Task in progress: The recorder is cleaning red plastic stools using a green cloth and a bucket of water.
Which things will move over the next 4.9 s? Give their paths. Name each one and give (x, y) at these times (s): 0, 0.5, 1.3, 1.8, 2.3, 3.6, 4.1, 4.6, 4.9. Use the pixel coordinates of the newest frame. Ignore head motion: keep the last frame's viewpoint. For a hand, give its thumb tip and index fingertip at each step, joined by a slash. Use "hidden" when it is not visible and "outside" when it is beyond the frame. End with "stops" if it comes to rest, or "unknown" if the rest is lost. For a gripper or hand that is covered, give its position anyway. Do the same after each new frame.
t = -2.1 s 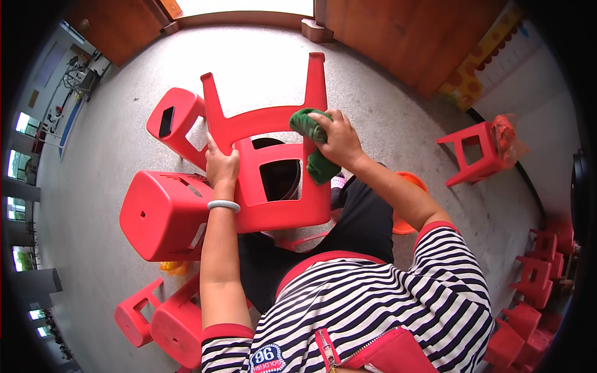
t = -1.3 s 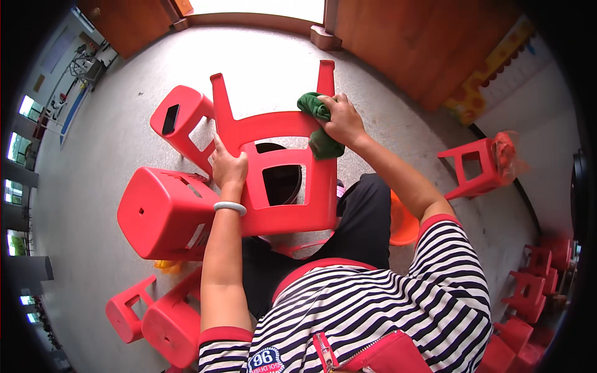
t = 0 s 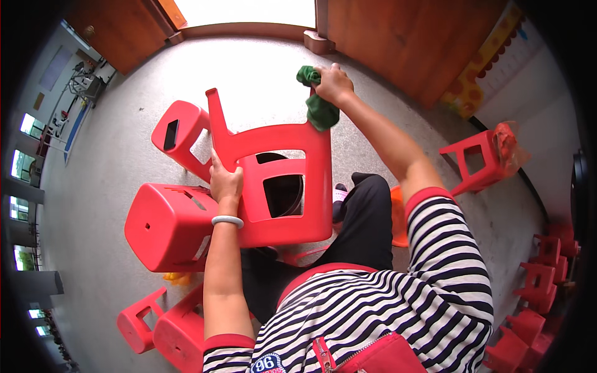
red plastic stool: (275, 170) (276, 169) (272, 170) (269, 171) (277, 165) (271, 166) (271, 163) (279, 160) (278, 153)
green cloth: (317, 97) (319, 104) (314, 125) (307, 97) (323, 166) (317, 96) (331, 148) (367, 132) (369, 102)
left hand: (238, 168)/(211, 150) (236, 167)/(209, 149) (226, 172)/(202, 153) (226, 171)/(201, 153) (231, 168)/(209, 146) (229, 169)/(204, 149) (231, 160)/(206, 141) (238, 145)/(226, 116) (244, 136)/(244, 102)
right hand: (318, 84)/(315, 70) (318, 92)/(320, 77) (312, 119)/(310, 102) (304, 96)/(311, 83) (323, 153)/(323, 154) (308, 81)/(315, 81) (328, 132)/(330, 134) (373, 118)/(376, 116) (366, 101)/(379, 85)

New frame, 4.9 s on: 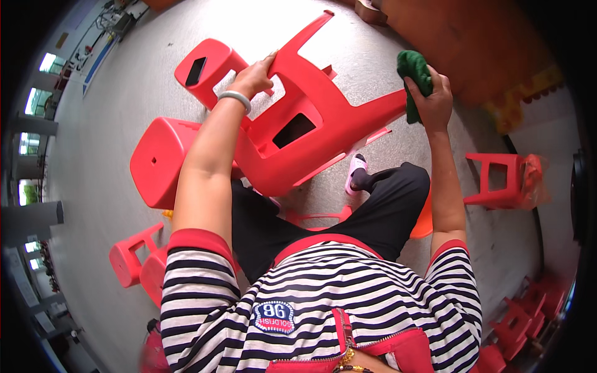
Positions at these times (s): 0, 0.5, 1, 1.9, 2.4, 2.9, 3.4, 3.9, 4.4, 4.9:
red plastic stool: (303, 107) (287, 117) (287, 117) (268, 118) (269, 109) (260, 108) (267, 108) (255, 113) (268, 110) (269, 109)
green cloth: (413, 79) (399, 92) (371, 142) (288, 187) (285, 143) (274, 156) (265, 168) (257, 163) (250, 158) (241, 155)
left hand: (270, 83)/(277, 49) (315, 171)/(309, 123) (250, 136)/(257, 95) (227, 136)/(210, 132) (250, 135)/(212, 115) (240, 135)/(215, 109) (238, 131)/(214, 106) (225, 140)/(202, 117) (233, 131)/(213, 107) (231, 129)/(213, 106)
right hand: (410, 77)/(428, 66) (391, 102)/(398, 74) (358, 143)/(359, 110) (278, 175)/(276, 167) (277, 143)/(288, 130) (242, 122)/(246, 110) (272, 184)/(263, 172) (240, 150)/(235, 144) (248, 162)/(248, 148) (243, 164)/(239, 147)

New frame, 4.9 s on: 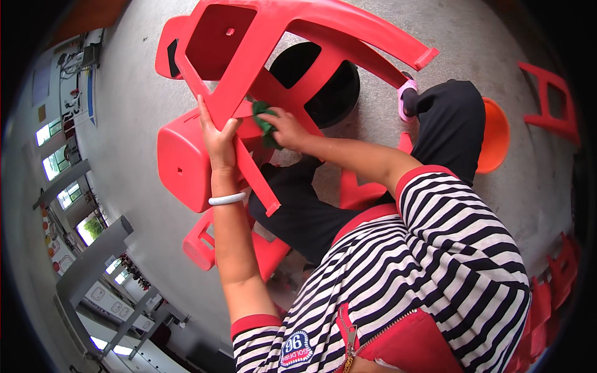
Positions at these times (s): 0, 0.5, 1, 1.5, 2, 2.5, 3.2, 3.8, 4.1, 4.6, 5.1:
red plastic stool: (271, 70) (264, 74) (262, 77) (266, 78) (269, 82) (268, 74) (258, 77) (256, 70) (260, 62) (254, 67) (257, 63)
green cloth: (265, 123) (241, 138) (229, 129) (313, 150) (272, 93) (333, 153) (325, 55) (306, 87) (326, 62) (336, 56) (328, 58)
left hand: (235, 117)/(205, 97) (229, 121)/(198, 100) (227, 127)/(196, 107) (232, 118)/(200, 98) (240, 111)/(206, 93) (237, 107)/(206, 89) (235, 115)/(205, 94) (238, 110)/(204, 93) (241, 98)/(202, 81) (237, 107)/(200, 88) (237, 104)/(201, 86)
right hand: (272, 131)/(260, 115) (240, 140)/(222, 125) (226, 144)/(213, 128) (325, 156)/(307, 149) (285, 111)/(273, 100) (350, 157)/(337, 157) (339, 67)/(326, 61) (325, 99)/(313, 96) (328, 77)/(323, 71) (339, 71)/(335, 65) (338, 75)/(329, 67)

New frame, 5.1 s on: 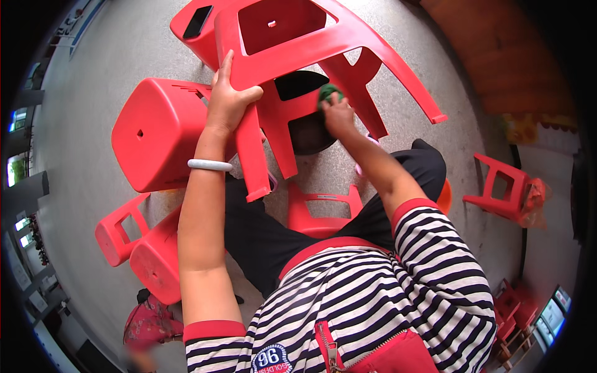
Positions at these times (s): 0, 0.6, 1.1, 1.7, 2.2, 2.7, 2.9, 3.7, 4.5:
red plastic stool: (297, 63) (295, 64) (307, 60) (305, 62) (303, 62) (299, 64) (318, 58) (295, 63) (318, 78)
green cloth: (328, 95) (315, 98) (294, 107) (294, 94) (339, 88) (325, 93) (319, 100) (287, 134) (273, 132)
left hand: (258, 87)/(230, 52) (256, 89)/(228, 54) (269, 82)/(239, 46) (266, 85)/(239, 48) (258, 84)/(234, 48) (255, 86)/(233, 51) (254, 86)/(230, 52) (229, 85)/(248, 82) (323, 11)/(318, 17)
right hand: (329, 113)/(324, 103) (316, 114)/(313, 109) (291, 125)/(289, 118) (286, 111)/(288, 104) (333, 100)/(332, 95) (326, 110)/(321, 104) (300, 124)/(297, 119) (277, 152)/(277, 141) (264, 172)/(266, 149)

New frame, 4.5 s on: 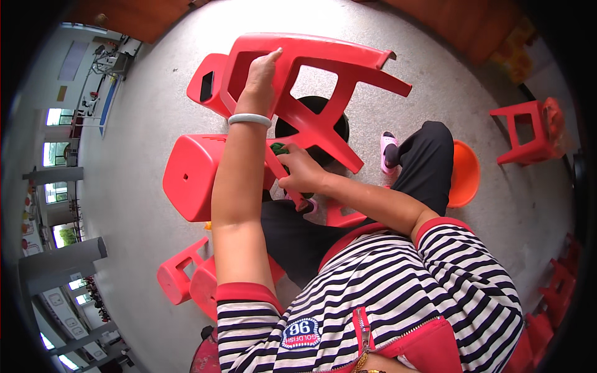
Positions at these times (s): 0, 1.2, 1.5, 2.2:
red plastic stool: (294, 98) (286, 104) (287, 99) (283, 108)
green cloth: (279, 150) (324, 103) (304, 125) (290, 141)
left hand: (274, 50)/(276, 55) (265, 109)/(254, 98) (268, 106)/(257, 96) (267, 112)/(245, 102)
right hand: (282, 183)/(279, 165) (322, 115)/(322, 94) (308, 139)/(300, 128) (296, 152)/(284, 139)

